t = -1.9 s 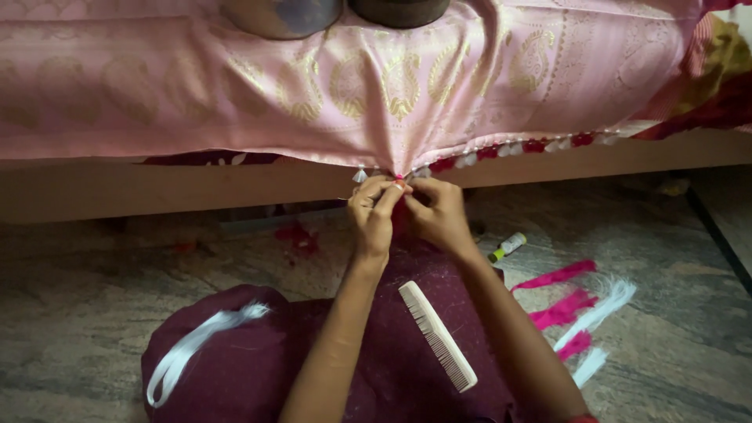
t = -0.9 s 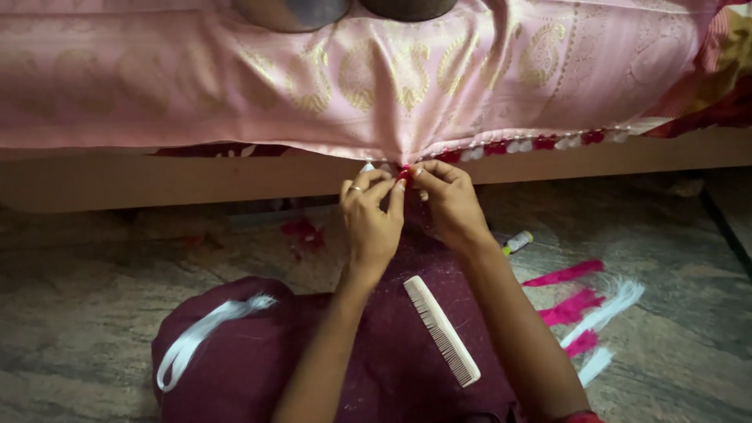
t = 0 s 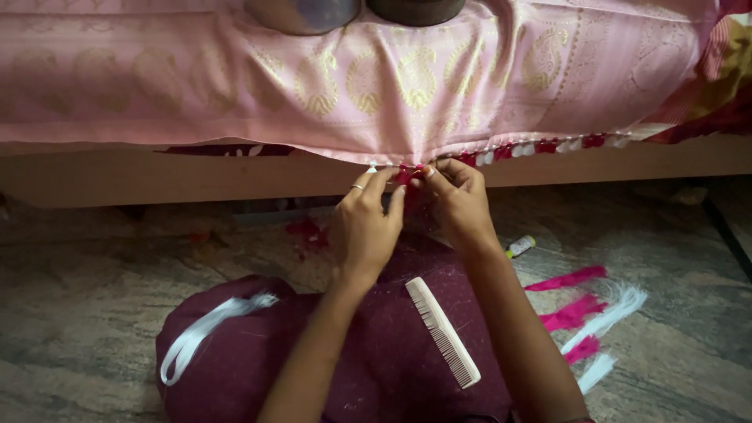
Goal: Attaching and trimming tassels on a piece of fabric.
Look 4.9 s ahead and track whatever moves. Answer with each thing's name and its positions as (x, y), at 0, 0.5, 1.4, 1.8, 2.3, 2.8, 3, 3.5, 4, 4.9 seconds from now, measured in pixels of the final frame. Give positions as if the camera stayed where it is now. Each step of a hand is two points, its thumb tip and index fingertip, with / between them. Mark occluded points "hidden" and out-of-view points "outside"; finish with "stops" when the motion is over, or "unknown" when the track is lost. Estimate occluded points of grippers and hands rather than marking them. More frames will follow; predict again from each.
short bundle of magenta silk thread: (416, 200) (415, 203) (422, 211) (423, 224) (414, 204) (414, 208) (420, 213) (420, 212) (420, 207) (420, 215)
left hand: (398, 189)/(392, 171) (402, 179)/(406, 171) (421, 185)/(421, 179) (423, 183)/(419, 178) (404, 174)/(403, 173) (402, 174)/(401, 178) (420, 185)/(423, 182) (415, 178)/(413, 173) (412, 171)/(413, 166) (424, 157)/(435, 177)
right hand: (427, 167)/(422, 171) (423, 170)/(418, 174) (439, 181)/(434, 178) (436, 189)/(431, 179) (436, 190)/(432, 187) (435, 185)/(435, 182) (434, 190)/(433, 191) (434, 177)/(440, 166) (438, 181)/(436, 173) (440, 163)/(443, 161)

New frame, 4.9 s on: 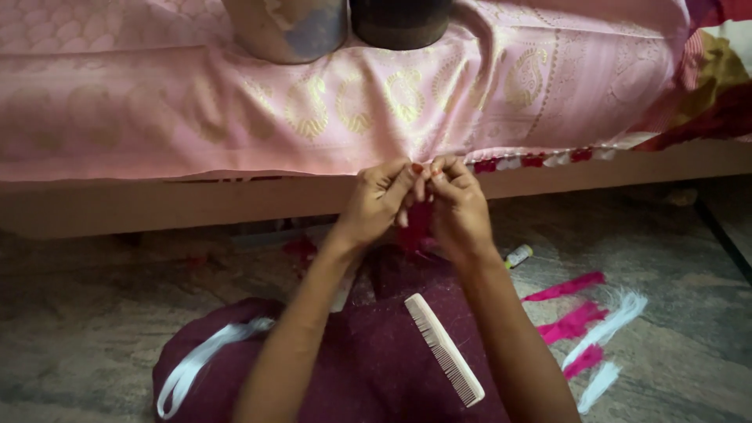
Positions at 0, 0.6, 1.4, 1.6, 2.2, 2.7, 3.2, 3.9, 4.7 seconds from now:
large black-handled scissors: hidden hidden (486, 397) (491, 311) (476, 270) (500, 262) (531, 236) (503, 195) (497, 193)
short bundle of magenta silk thread: (415, 223) (407, 204) (402, 212) (399, 219) (396, 219) (401, 197) (401, 217) (398, 235) (405, 226)
left hand: (416, 166)/(427, 185) (394, 183)/(401, 176) (385, 178)/(395, 187) (388, 183)/(399, 190) (389, 189)/(393, 197) (381, 172)/(372, 165) (405, 178)/(411, 177) (400, 193)/(413, 191) (405, 192)/(413, 200)
right hand: (432, 171)/(435, 170) (427, 226)/(429, 217) (512, 422)/(507, 420) (517, 368)/(514, 366) (496, 306)/(503, 317) (525, 304)/(528, 316) (554, 286)/(574, 278) (532, 242)/(545, 212) (527, 237)/(536, 215)

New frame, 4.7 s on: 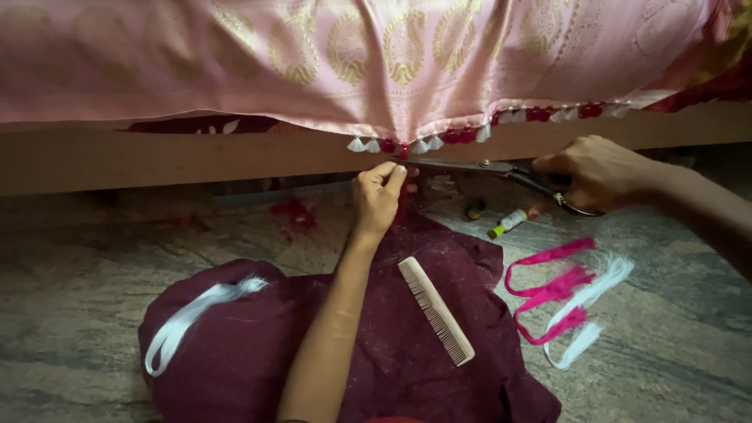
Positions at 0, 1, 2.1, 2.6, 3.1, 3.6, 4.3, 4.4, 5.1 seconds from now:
short bundle of magenta silk thread: (402, 202) (405, 200) (375, 213) (361, 311) (380, 325) stops
left hand: (403, 165)/(411, 174) (402, 161)/(410, 165) (365, 184)/(380, 179) (276, 191)/(287, 184) (267, 197)/(260, 199) (360, 137)/(350, 128) (390, 149)/(387, 148) (386, 147)/(390, 143) (401, 153)/(395, 156)
right hand: (530, 215)/(539, 193) (524, 224)/(545, 198) (385, 286)/(400, 244) (417, 381)/(414, 374) (425, 371)/(438, 358) (530, 138)/(521, 136) (586, 122)/(579, 123) (598, 129)/(590, 133) (657, 94)/(662, 93)

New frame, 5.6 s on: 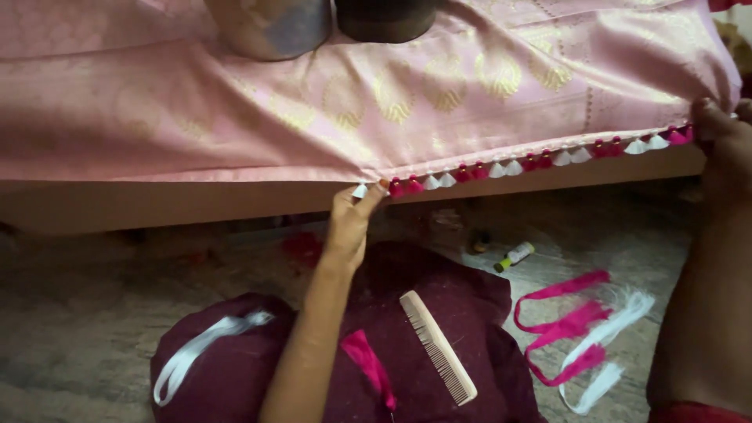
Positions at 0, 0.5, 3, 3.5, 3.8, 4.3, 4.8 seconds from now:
pink satin fabric with gold paisley and tassels: (367, 99) (364, 106) (390, 121) stops
cream plastic comb: (438, 348) (438, 348) (438, 348) (438, 348) (438, 348) (438, 348) (459, 296)
short bundle of magenta silk thread: (369, 367) (369, 367) (369, 367) (369, 367) (354, 326) (391, 297) (439, 259)
left hand: (384, 187)/(388, 194) (395, 194)/(392, 194) (335, 217)/(360, 185) (218, 334)/(222, 313) (248, 326)/(251, 309) (388, 314)/(393, 308) (454, 227)/(457, 222)
right hand: (699, 104)/(711, 101) (686, 119)/(695, 119) unknown

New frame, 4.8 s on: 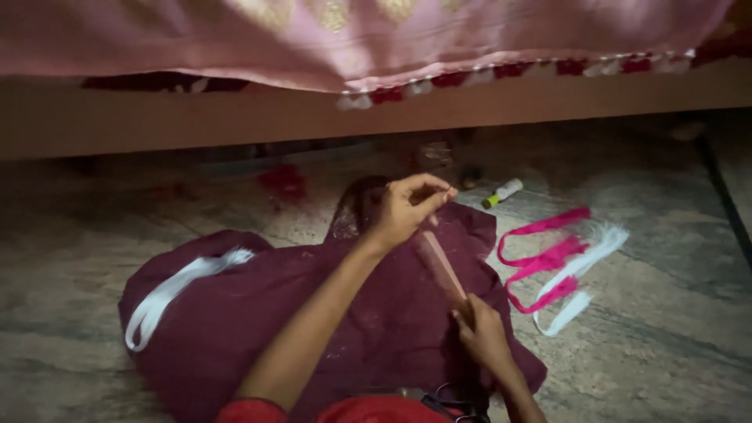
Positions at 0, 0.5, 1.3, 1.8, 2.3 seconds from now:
cream plastic comb: (447, 270) (446, 268) (436, 249) (487, 221) (450, 254)
short bundle of magenta silk thread: (428, 241) (480, 250) (466, 261) (463, 266) (453, 265)
left hand: (446, 199)/(451, 193) (435, 275)/(440, 272) (426, 280)/(432, 279) (420, 280)/(427, 280) (412, 280)/(418, 279)
right hand: (455, 311)/(467, 298) (482, 292)/(483, 289) (478, 263)/(469, 252) (487, 259)/(482, 252) (493, 276)/(484, 263)

